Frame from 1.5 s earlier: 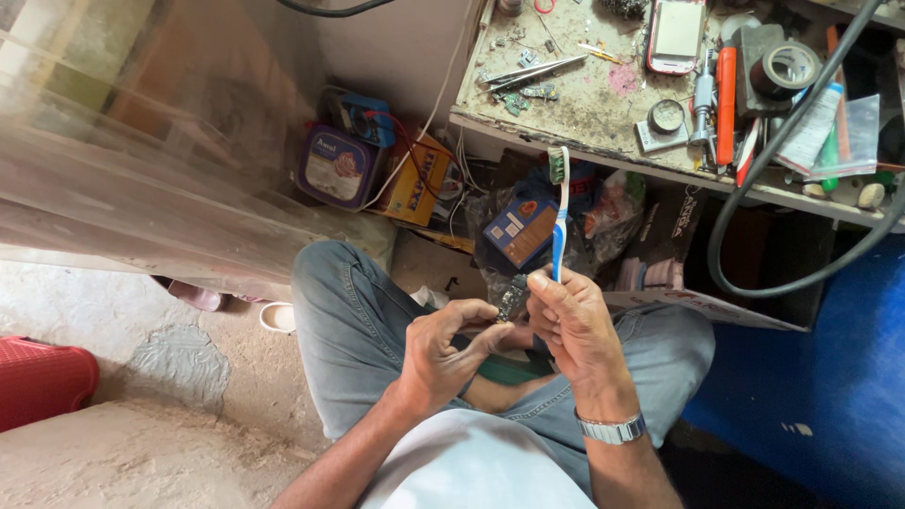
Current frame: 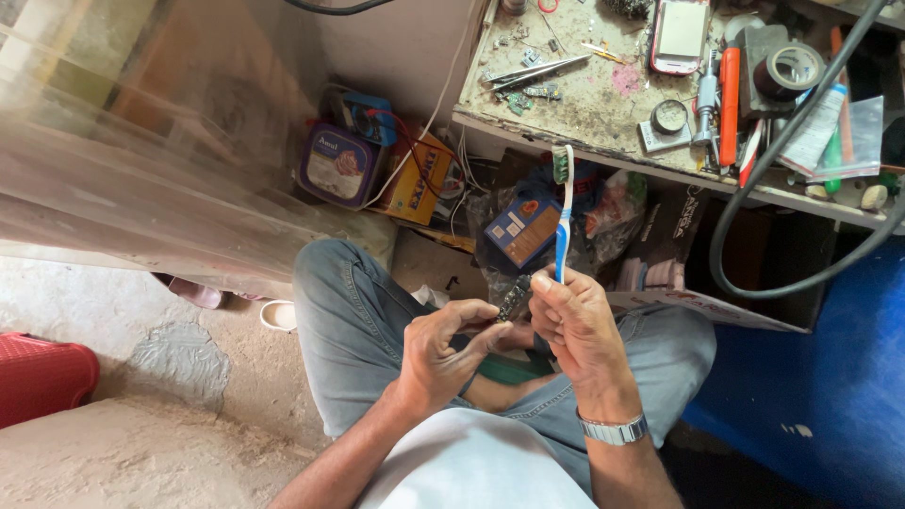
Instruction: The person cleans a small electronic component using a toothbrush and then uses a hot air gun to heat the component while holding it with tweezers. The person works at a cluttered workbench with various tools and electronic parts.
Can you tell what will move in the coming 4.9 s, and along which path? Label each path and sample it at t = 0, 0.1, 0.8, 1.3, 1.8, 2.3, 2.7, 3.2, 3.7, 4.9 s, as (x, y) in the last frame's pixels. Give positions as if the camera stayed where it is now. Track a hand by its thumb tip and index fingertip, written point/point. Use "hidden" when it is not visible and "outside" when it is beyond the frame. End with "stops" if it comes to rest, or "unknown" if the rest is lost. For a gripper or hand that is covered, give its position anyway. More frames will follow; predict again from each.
blue and white toothbrush: (564, 218) (566, 218) (566, 259) (573, 258) (572, 260) (570, 262) (568, 261) (568, 258) stops
left hand: (504, 328)/(489, 309) (503, 328)/(489, 309) (480, 313)/(484, 293) (484, 316)/(486, 299) (485, 320)/(487, 301) (484, 321)/(486, 301) (484, 322)/(486, 302) (484, 320)/(484, 302) (483, 317)/(484, 303) (485, 325)/(484, 304)
right hand: (540, 278)/(540, 292) (540, 279)/(540, 291) (541, 321)/(540, 324) (544, 324)/(544, 311) (543, 326)/(542, 313) (542, 327)/(541, 314) (542, 327)/(539, 316) (544, 324)/(541, 313) (542, 317)/(532, 303) (544, 317)/(536, 303)

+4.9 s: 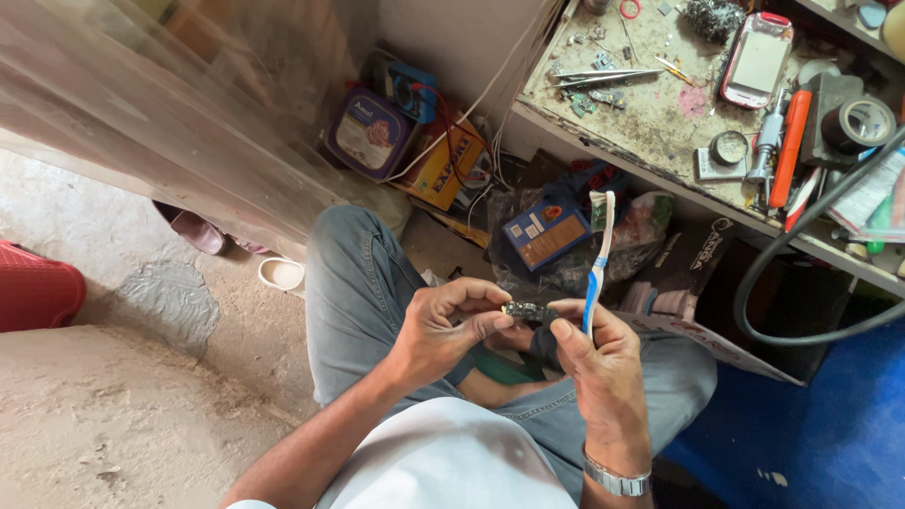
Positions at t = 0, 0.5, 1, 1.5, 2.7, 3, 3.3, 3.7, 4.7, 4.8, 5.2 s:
blue and white toothbrush: (598, 266) (600, 265) (546, 282) (539, 284) (546, 283) (541, 281) (540, 282) (539, 281) (531, 281) stops
small dark circuit board: (527, 311) (529, 313) (516, 314) (515, 314) (501, 326) (497, 324) (495, 324) (494, 323) (499, 326) stops
left hand: (501, 321)/(503, 301) (500, 318)/(504, 299) (503, 302)/(515, 279) (504, 304)/(508, 312) (495, 313)/(494, 322) (491, 311)/(488, 320) (490, 312)/(488, 321) (488, 311)/(488, 318) (493, 317)/(489, 329) stops
right hand: (560, 325)/(553, 310) (558, 328)/(554, 311) (517, 345)/(505, 335) (511, 344)/(507, 348) (508, 350)/(511, 303) (505, 345)/(503, 321) (504, 345)/(502, 322) (504, 345)/(502, 321) (510, 338)/(497, 332) stops

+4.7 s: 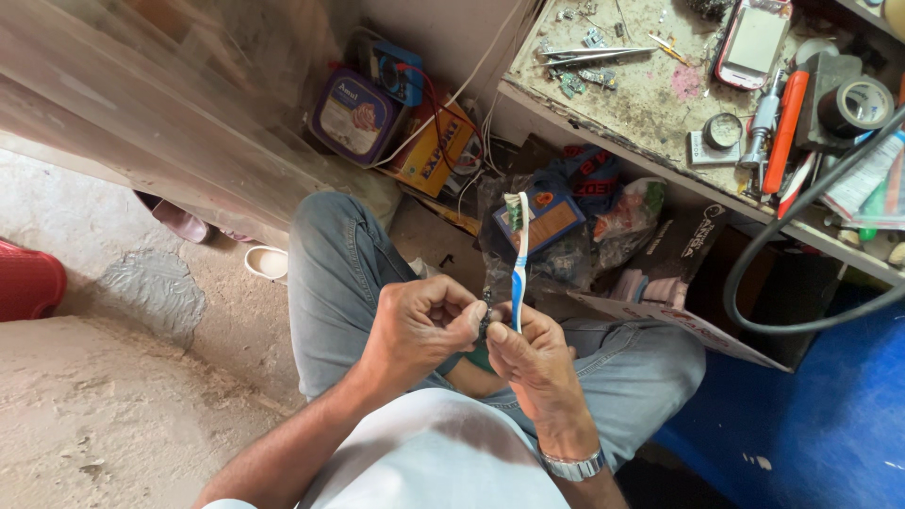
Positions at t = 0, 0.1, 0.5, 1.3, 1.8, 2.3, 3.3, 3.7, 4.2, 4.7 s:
blue and white toothbrush: (519, 269) (519, 269) (519, 269) (509, 267) (522, 255) (526, 254) (522, 265) (521, 268) (528, 272) (540, 268)
small dark circuit board: (486, 315) (486, 315) (486, 319) (476, 313) (473, 301) (475, 301) (478, 315) (477, 316) (479, 315) (490, 320)
left hand: (480, 306)/(476, 318) (480, 308)/(476, 319) (481, 308)/(478, 317) (467, 313)/(476, 287) (458, 310)/(460, 289) (460, 310)/(462, 289) (455, 324)/(459, 307) (457, 327)/(460, 309) (461, 331)/(463, 303) (468, 334)/(475, 317)
right hand: (498, 327)/(484, 320) (498, 327)/(483, 321) (499, 326)/(481, 323) (497, 325)/(482, 318) (503, 311)/(485, 298) (506, 310)/(488, 298) (504, 321)/(490, 307) (502, 323)/(488, 310) (508, 325)/(497, 311) (522, 320)/(510, 308)

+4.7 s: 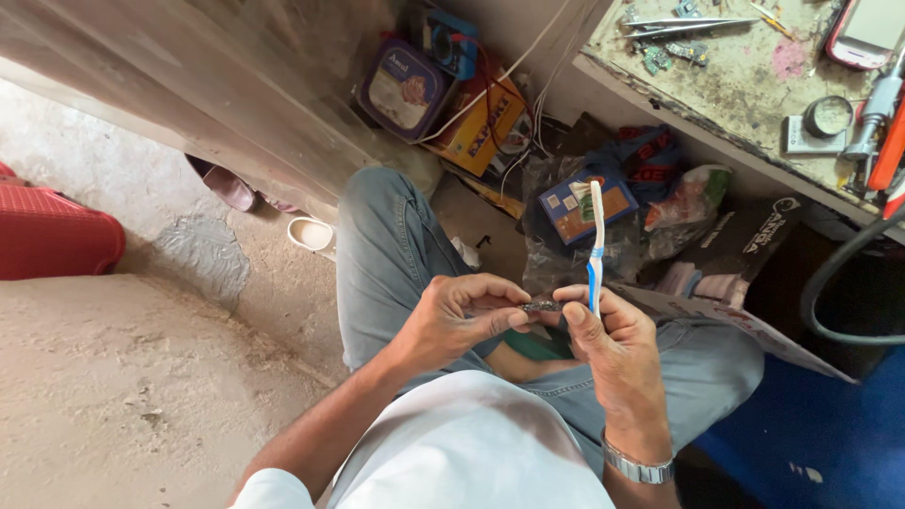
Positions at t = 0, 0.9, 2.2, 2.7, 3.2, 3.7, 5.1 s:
blue and white toothbrush: (597, 254) (593, 231) (532, 231) (533, 232) (533, 234) (517, 256) (511, 283)
small dark circuit board: (540, 305) (540, 300) (476, 293) (478, 293) (477, 295) (472, 305) (469, 304)
left hand: (518, 317)/(525, 301) (522, 322)/(524, 304) (445, 300)/(453, 287) (448, 305)/(455, 289) (449, 305)/(456, 292) (446, 298)/(457, 283) (451, 303)/(464, 277)
right hand: (574, 307)/(561, 294) (570, 285)/(543, 278) (501, 301)/(497, 281) (503, 299)/(498, 281) (504, 301)/(499, 282) (481, 338)/(483, 312) (470, 342)/(485, 313)

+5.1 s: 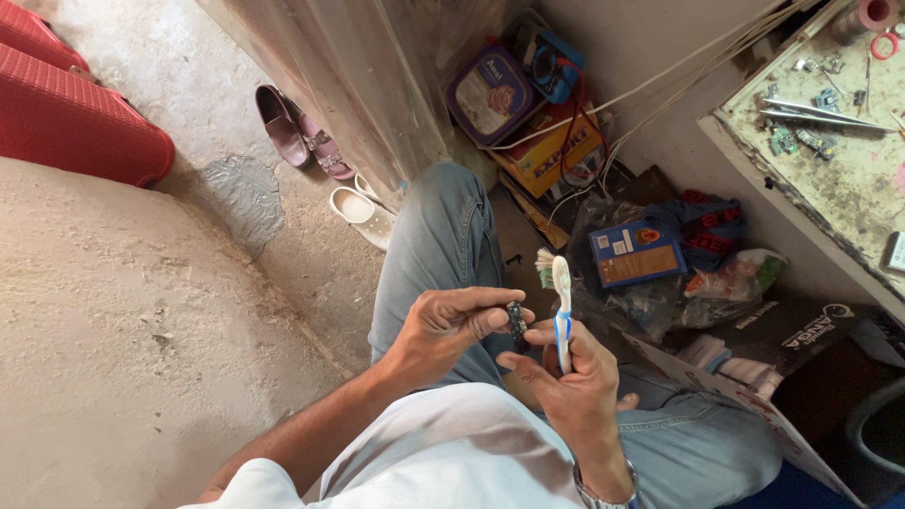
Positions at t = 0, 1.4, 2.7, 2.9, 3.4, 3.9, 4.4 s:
blue and white toothbrush: (563, 315) (554, 309) (575, 301) (567, 307) stops
left hand: (502, 318)/(518, 296) (505, 315)/(518, 297) (499, 319)/(509, 304) (497, 327)/(504, 311) stops
right hand: (505, 360)/(529, 337) (507, 365)/(525, 338) (527, 354)/(536, 332) stops

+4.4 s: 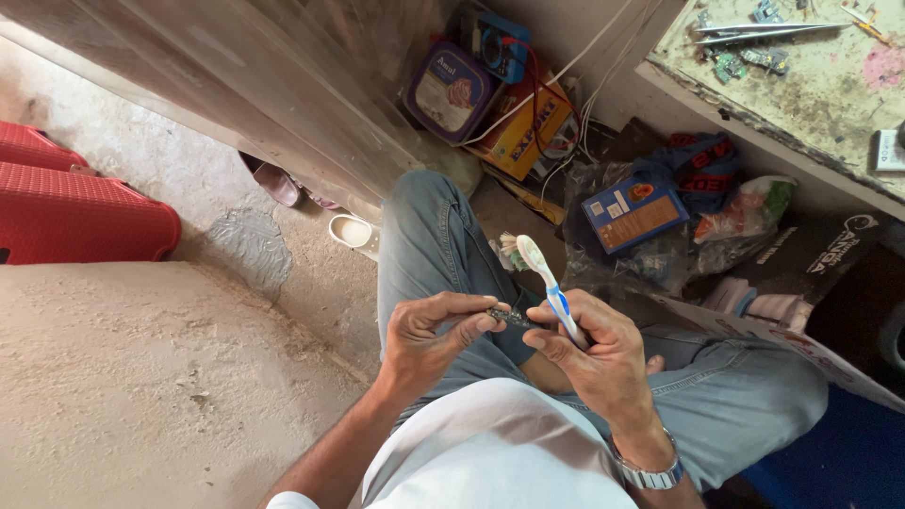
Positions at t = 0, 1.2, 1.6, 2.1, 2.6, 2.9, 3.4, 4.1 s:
blue and white toothbrush: (553, 291) (684, 256) outside (849, 97) outside outside (890, 251) (872, 216)
small dark circuit board: (511, 318) (605, 260) (870, 109) (850, 103) stops
left hand: (489, 324)/(494, 305) (548, 302)/(548, 264) (561, 285)/(562, 259) (489, 267)/(487, 247) (484, 275)/(485, 260) (479, 280)/(482, 262) (471, 282)/(474, 267) (455, 280)/(463, 261)
right hand: (528, 342)/(534, 315) (595, 294)/(615, 279) (798, 138)/(838, 143) (759, 147)/(812, 153) (848, 243)/(826, 252) (869, 250)/(843, 246) (853, 223)/(834, 229) (810, 221)/(821, 221)

